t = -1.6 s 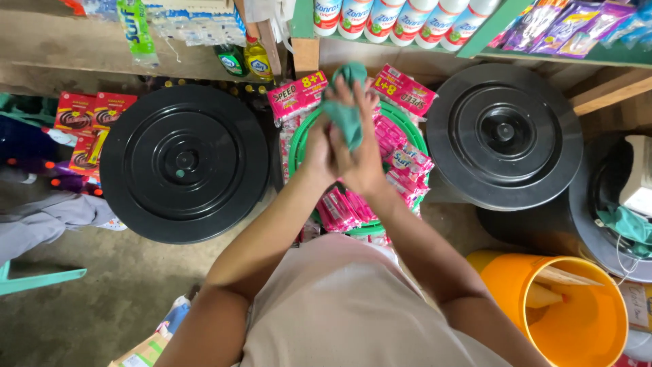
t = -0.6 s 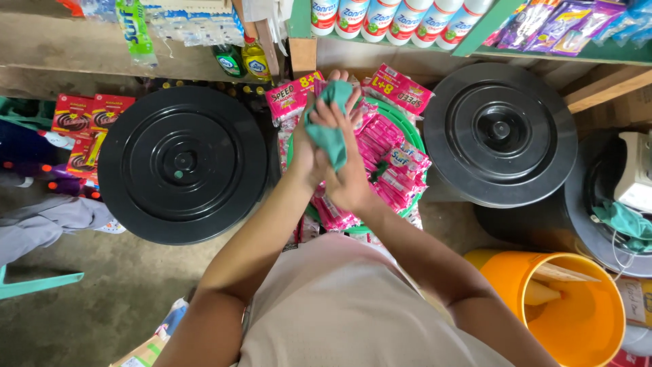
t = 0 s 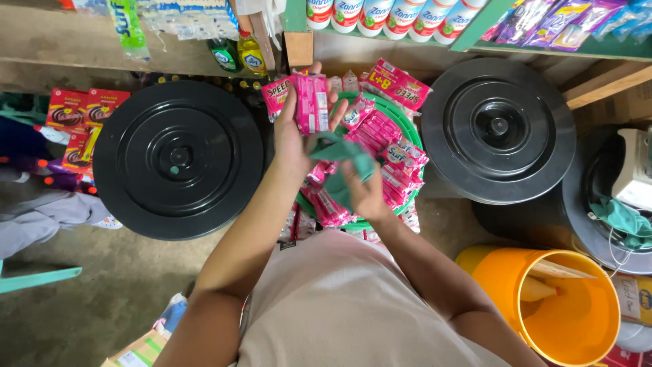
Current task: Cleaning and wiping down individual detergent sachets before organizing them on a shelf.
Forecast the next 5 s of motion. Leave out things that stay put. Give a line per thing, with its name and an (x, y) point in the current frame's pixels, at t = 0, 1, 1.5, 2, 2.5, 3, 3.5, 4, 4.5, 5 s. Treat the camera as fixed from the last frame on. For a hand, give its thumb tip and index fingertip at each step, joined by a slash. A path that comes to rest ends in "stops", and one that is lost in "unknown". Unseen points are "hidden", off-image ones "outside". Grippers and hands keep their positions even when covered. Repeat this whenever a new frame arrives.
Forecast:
teal cleaning cloth: (341, 163) (389, 153) (375, 129) (369, 11) outside outside outside outside (382, 66) (391, 171)
pink Surf detergent sachet: (311, 103) (360, 112) (352, 94) outside outside outside outside hidden hidden hidden
left hand: (288, 85)/(317, 68) (344, 131)/(345, 112) (358, 127)/(345, 92) outside outside outside outside outside (326, 62)/(336, 57) (336, 166)/(333, 157)
right hand: (347, 165)/(335, 149) (390, 113)/(381, 114) (361, 109)/(356, 98) outside outside outside outside outside (391, 28)/(385, 47) (404, 143)/(391, 153)

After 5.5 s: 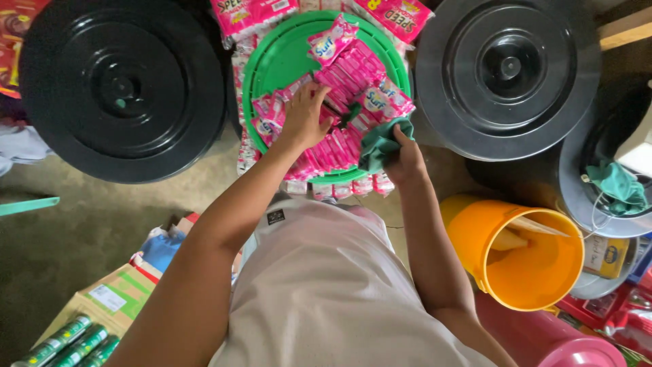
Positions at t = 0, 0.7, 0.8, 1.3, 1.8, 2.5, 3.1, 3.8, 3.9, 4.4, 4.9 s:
teal cleaning cloth: (382, 144) (426, 131) (425, 131) (356, 110) (417, 86) (397, 79) (374, 75) (351, 95) (369, 72) (339, 90) (340, 95)
pink Surf detergent sachet: (384, 100) (395, 99) (377, 89) (375, 94) (372, 100) (377, 98) (359, 93) (352, 94) (351, 94) hidden hidden
left hand: (331, 120)/(327, 87) (391, 113)/(381, 87) (386, 97)/(374, 78) (340, 67)/(372, 51) (356, 76)/(375, 60) (370, 71)/(386, 63) (340, 62)/(376, 54) (311, 60)/(360, 50) (315, 59)/(367, 51) (300, 59)/(344, 43) (303, 57)/(342, 57)
right hand: (398, 126)/(383, 125) (441, 125)/(427, 108) (440, 124)/(424, 108) (350, 114)/(355, 69) (445, 63)/(422, 44) (395, 83)/(387, 80) (373, 95)/(394, 54) (344, 119)/(355, 71) (360, 96)/(377, 47) (336, 119)/(342, 70) (334, 119)/(344, 71)

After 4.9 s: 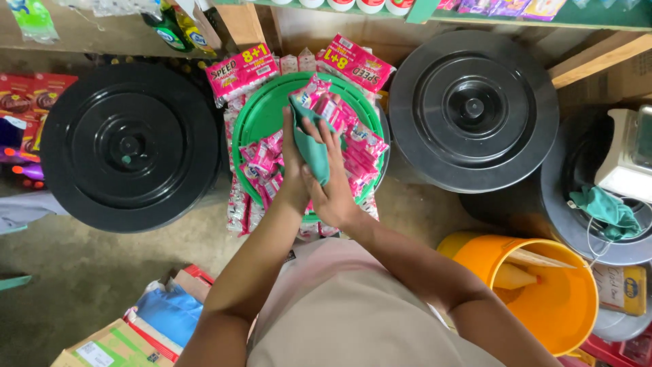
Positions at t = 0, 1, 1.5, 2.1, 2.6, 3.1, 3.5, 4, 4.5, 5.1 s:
teal cleaning cloth: (311, 145) (357, 120) (317, 142) (312, 129) (303, 149) (325, 129) (277, 153) (259, 63) outside outside
pink Surf detergent sachet: hidden (328, 137) hidden hidden hidden (283, 125) (251, 112) (220, 20) outside outside
left hand: (284, 119)/(317, 117) (317, 129)/(324, 109) (307, 129)/(323, 128) (301, 125)/(326, 108) (289, 122)/(310, 112) (274, 126)/(276, 102) (240, 118)/(240, 101) (216, 34)/(213, 9) outside outside
right hand: (308, 164)/(311, 126) (378, 103)/(349, 97) (316, 173)/(313, 134) (314, 163)/(311, 122) (307, 179)/(296, 143) (340, 99)/(324, 98) (257, 143)/(266, 152) (223, 63)/(239, 67) outside outside

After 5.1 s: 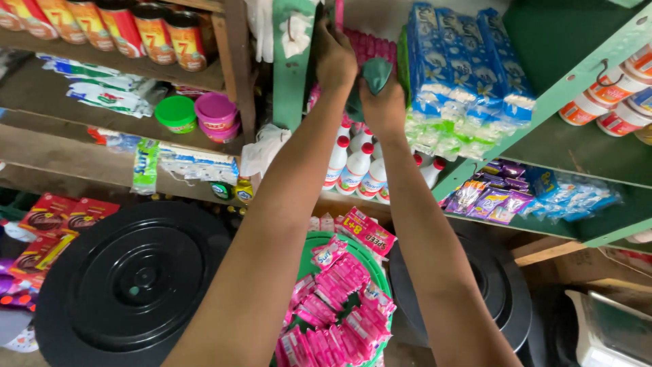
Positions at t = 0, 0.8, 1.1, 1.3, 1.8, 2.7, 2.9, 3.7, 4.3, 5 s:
teal cleaning cloth: (373, 80) (378, 92) (377, 94) (380, 94) (366, 89) (365, 306) (366, 315) (360, 279) (357, 283) (358, 304)
pink Surf detergent sachet: (329, 253) (329, 253) (329, 253) (329, 253) (329, 253) (329, 253) (337, 254) hidden hidden (346, 263)
left hand: (339, 30)/(329, 19) (343, 54)/(329, 32) (349, 56)/(329, 43) (342, 39)/(328, 33) (343, 114)/(344, 84) (311, 289)/(310, 272) (333, 270)/(329, 249) (339, 279)/(352, 272) (335, 280)/(349, 267) (327, 266)/(349, 260)
right hand: (362, 80)/(371, 77) (371, 89)/(376, 87) (370, 91)/(376, 89) (372, 92)/(376, 90) (351, 93)/(360, 93) (368, 298)/(366, 292) (370, 307)/(369, 300) (353, 289)/(362, 264) (351, 297)/(356, 266) (348, 328)/(352, 294)

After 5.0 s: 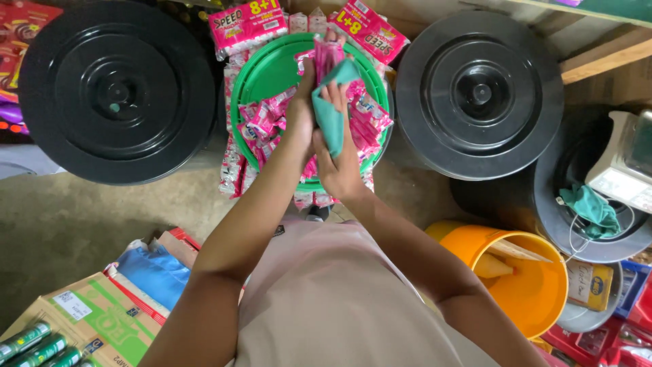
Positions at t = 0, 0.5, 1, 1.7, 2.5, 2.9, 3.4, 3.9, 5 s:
teal cleaning cloth: (332, 105) (328, 102) (311, 92) (297, 60) (268, 23) (256, 70) (348, 32) (329, 60) outside
pink Surf detergent sachet: (327, 59) (316, 55) (292, 31) hidden hidden outside outside (176, 13) outside
left hand: (305, 65)/(336, 60) (295, 65)/(327, 62) (282, 57)/(319, 53) (274, 31)/(307, 17) (264, 35)/(294, 13) (252, 18)/outside (262, 39)/(302, 35) (239, 30)/(285, 50) outside
right hand: (318, 133)/(324, 93) (313, 126)/(321, 87) (299, 112)/(301, 71) (284, 94)/(290, 46) (263, 63)/(260, 3) (251, 106)/(248, 52) (360, 13)/(351, 10) (302, 72)/(308, 65) outside

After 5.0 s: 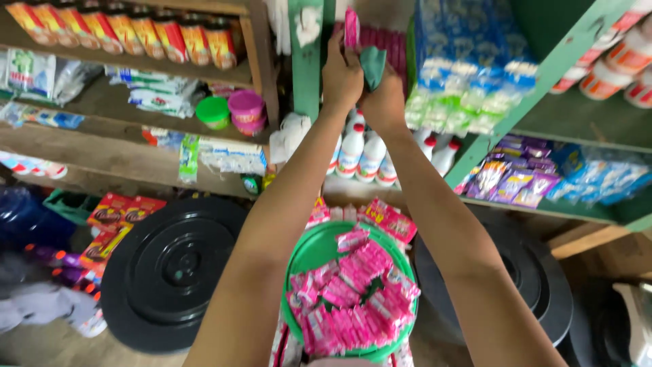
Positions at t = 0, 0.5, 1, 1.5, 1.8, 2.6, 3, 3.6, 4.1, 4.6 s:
teal cleaning cloth: (373, 66) (363, 81) (367, 84) (365, 83) (364, 82) (381, 268) (388, 300) (374, 281) (340, 265) (342, 266)
left hand: (349, 48)/(339, 29) (328, 56)/(310, 40) (333, 63)/(324, 49) (338, 53)/(334, 44) (338, 71)/(345, 55) (305, 277)/(308, 270) (320, 274)/(315, 261) (320, 262)/(326, 250) (317, 259)/(341, 249) (317, 255)/(341, 245)
right hand: (355, 82)/(359, 57) (353, 91)/(358, 80) (357, 94)/(362, 80) (354, 94)/(359, 78) (352, 93)/(357, 78) (386, 253)/(383, 253) (393, 289)/(392, 285) (381, 265)/(372, 263) (337, 286)/(335, 261) (338, 284)/(333, 262)

